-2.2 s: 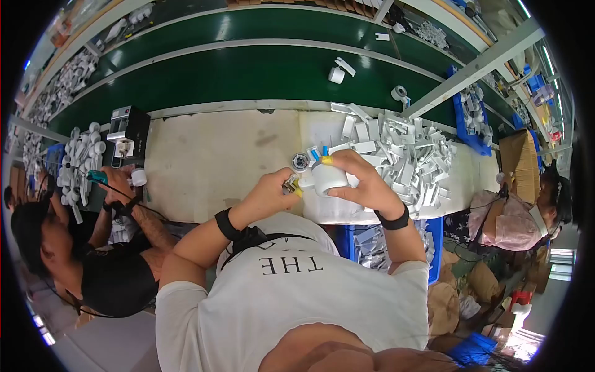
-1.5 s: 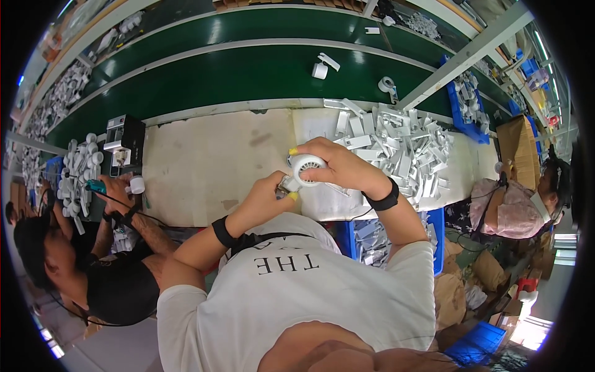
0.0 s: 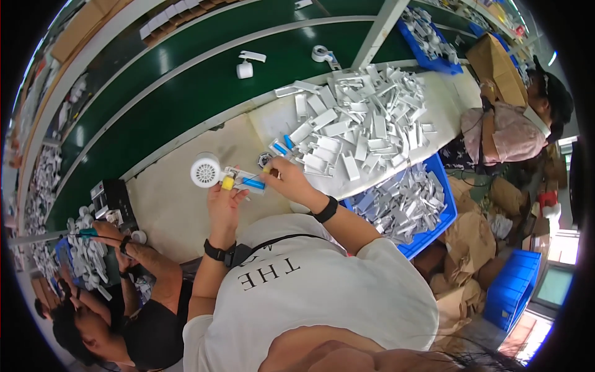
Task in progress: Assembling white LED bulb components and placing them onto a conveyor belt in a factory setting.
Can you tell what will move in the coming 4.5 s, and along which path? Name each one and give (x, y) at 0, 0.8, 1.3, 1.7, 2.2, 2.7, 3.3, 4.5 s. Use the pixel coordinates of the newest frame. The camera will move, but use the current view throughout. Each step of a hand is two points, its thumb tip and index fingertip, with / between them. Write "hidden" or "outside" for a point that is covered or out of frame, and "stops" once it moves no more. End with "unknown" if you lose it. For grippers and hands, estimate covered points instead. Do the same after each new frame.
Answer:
white handheld fan: (226, 176) (224, 179) (220, 178) (217, 184) (218, 188) (187, 179) (209, 149) (174, 180)
white handheld fan: (248, 65) (248, 65) (248, 65) (248, 65) (248, 65) (248, 65) (248, 65) (205, 106)
white plastic handle cover: hidden (298, 146) (243, 181) (240, 183) (241, 186) (213, 176) (231, 159) hidden
left hand: (226, 178)/(228, 167) (223, 182)/(227, 171) (222, 182)/(226, 171) (225, 185)/(220, 170) (222, 190)/(228, 173) (188, 178)/(191, 162) (207, 150)/(217, 143) (173, 175)/(168, 173)
right hand: (267, 175)/(272, 170) (297, 156)/(302, 140) (253, 190)/(242, 167) (245, 193)/(236, 167) (248, 194)/(238, 170) (240, 186)/(238, 170) (238, 167)/(247, 166) (208, 131)/(199, 120)

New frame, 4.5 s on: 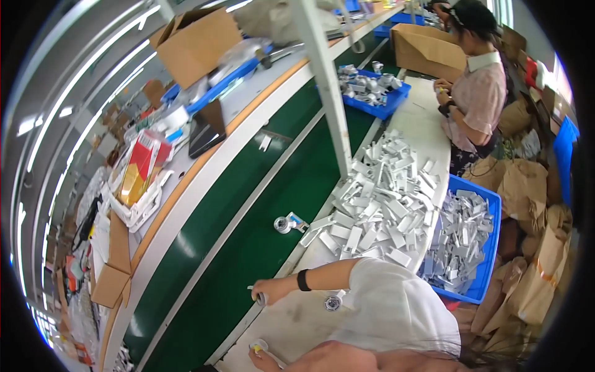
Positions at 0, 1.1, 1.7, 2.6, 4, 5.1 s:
white handheld fan: (259, 297) (356, 311) (357, 326) (359, 335) (304, 332) (325, 313)
white plastic handle cover: hidden hidden hidden hidden (366, 285) (340, 306)
left hand: (258, 346)/(252, 346) (320, 324)/(328, 313) (351, 327)/(352, 323) (360, 340)/(356, 337) (300, 327)/(304, 321) (314, 309)/(317, 299)
right hand: (269, 304)/(256, 299) (366, 293)/(345, 284) (376, 308)/(346, 286) (369, 329)/(343, 312) (364, 284)/(372, 279) (351, 309)/(339, 294)

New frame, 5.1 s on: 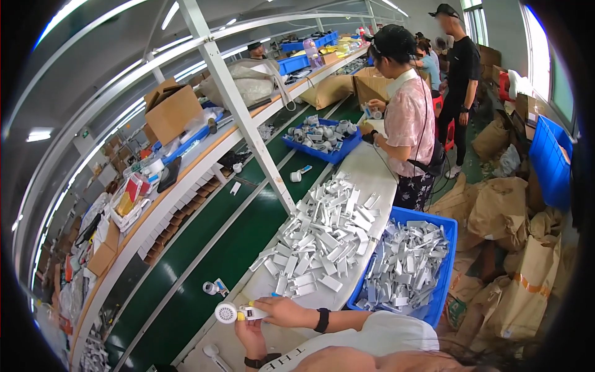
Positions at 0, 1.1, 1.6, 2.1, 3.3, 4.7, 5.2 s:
white handheld fan: (240, 313) (225, 324) (234, 363) (229, 364) stops
white handheld fan: (215, 287) (215, 287) (215, 287) (177, 286) (248, 317) (202, 322) (193, 316)
white plastic handle cover: (256, 312) (245, 323) hidden hidden hidden (235, 371) (235, 371)
left hand: (238, 314)/(243, 308) (229, 325)/(233, 318) (246, 367)/(239, 368) (253, 363)/(248, 361) (233, 321)/(244, 317) (267, 329)/(258, 322) (256, 324)/(261, 323)
right hand: (267, 318)/(254, 302) (258, 328)/(268, 326) (237, 309)/(231, 307) (222, 310)/(219, 305) (268, 329)/(252, 315) (257, 311)/(238, 303) (246, 312)/(237, 306)

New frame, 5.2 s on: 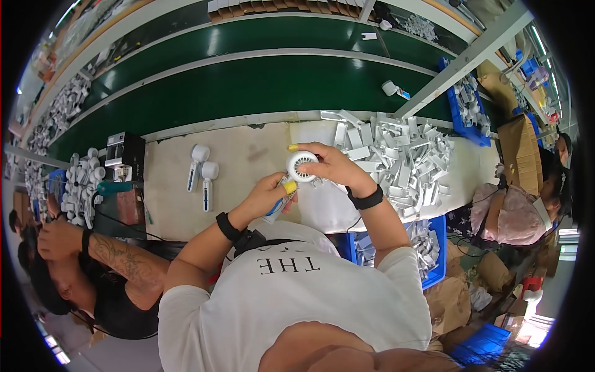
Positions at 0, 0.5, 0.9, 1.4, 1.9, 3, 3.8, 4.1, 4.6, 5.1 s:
white handheld fan: (293, 179) (266, 149) (269, 163) (257, 178) (247, 168) (248, 167) (235, 187) (214, 182) stops
white handheld fan: (394, 89) (394, 89) (394, 89) (394, 89) (394, 89) (394, 89) (394, 89) (394, 89) (349, 93) (295, 142)
white plastic handle cover: hidden hidden hidden hidden (354, 160) (277, 178) (233, 209) (227, 205) (211, 195) (211, 195)
left hand: (293, 187)/(296, 188) (265, 151)/(275, 142) (266, 166)/(274, 156) (250, 175)/(254, 168) (243, 166)/(245, 161) (255, 170)/(257, 156) (238, 192)/(231, 190) (216, 191)/(209, 187) (234, 202)/(227, 192) (286, 153)/(292, 149)
right hand: (301, 170)/(293, 151) (288, 177)/(295, 166) (297, 180)/(304, 176) (339, 177)/(344, 164) (345, 159)/(353, 155) (285, 185)/(288, 168) (309, 187)/(310, 180) (342, 127)/(342, 121) (354, 105)/(359, 99) (286, 166)/(297, 160)

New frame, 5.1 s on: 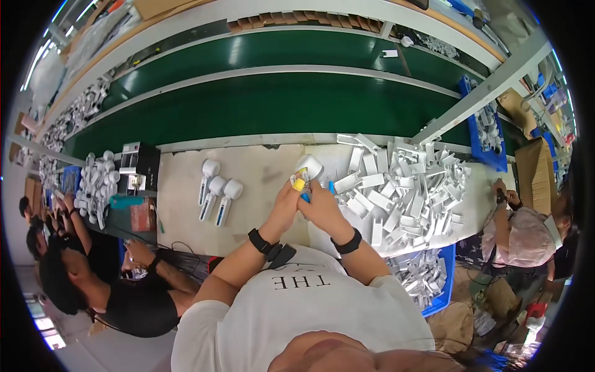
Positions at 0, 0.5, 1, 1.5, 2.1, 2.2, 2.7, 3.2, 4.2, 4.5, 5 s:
white handheld fan: (306, 177) (294, 238) (311, 237) (315, 235) (317, 237) (320, 243) (304, 251) (290, 225) (305, 210) (297, 217) (296, 213)
white plastic handle cover: hidden hidden hidden hidden hidden hidden hidden (354, 205) (326, 227) (315, 243) (323, 232)
left hand: (298, 184)/(305, 178) (280, 220)/(294, 222) (294, 246)/(299, 243) (296, 252)/(298, 244) (298, 250)/(294, 239) (300, 252)/(296, 239) (291, 266)/(289, 253) (286, 226)/(294, 229) (301, 211)/(309, 205) (296, 218)/(303, 210) (295, 217)/(301, 206)
right hand: (296, 197)/(309, 190) (303, 252)/(312, 213) (328, 240)/(332, 224) (333, 241)/(331, 228) (336, 247)/(330, 230) (335, 260)/(332, 235) (314, 260)/(306, 238) (352, 207)/(358, 194) (323, 236)/(334, 212) (313, 249)/(317, 227) (312, 245)/(326, 216)

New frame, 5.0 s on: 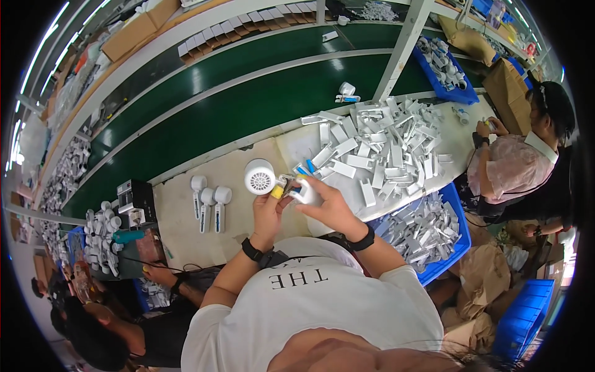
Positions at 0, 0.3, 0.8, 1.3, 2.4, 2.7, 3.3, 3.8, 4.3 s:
white handheld fan: (277, 185) (278, 187) (279, 185) (280, 184) (268, 182) (264, 180) (261, 190) (225, 213) (228, 210)
white handheld fan: (347, 93) (347, 93) (347, 93) (347, 93) (347, 93) (347, 93) (347, 93) (316, 102) (299, 104)
white plastic handle cover: (306, 193) (305, 197) (304, 196) (304, 194) (288, 189) (288, 187) (273, 205) hidden hidden
left hand: (278, 189)/(281, 179) (279, 190)/(283, 180) (281, 190)/(284, 181) (283, 189)/(286, 180) (271, 185)/(272, 175) (265, 181)/(265, 169) (260, 188)/(263, 186) (232, 206)/(229, 200) (244, 145)/(258, 146)
right hand: (300, 209)/(304, 178) (302, 211)/(303, 178) (299, 211)/(299, 179) (300, 207)/(298, 177) (283, 200)/(283, 172) (296, 194)/(293, 193) (285, 211)/(291, 212) (313, 120)/(316, 118) (271, 124)/(272, 135)

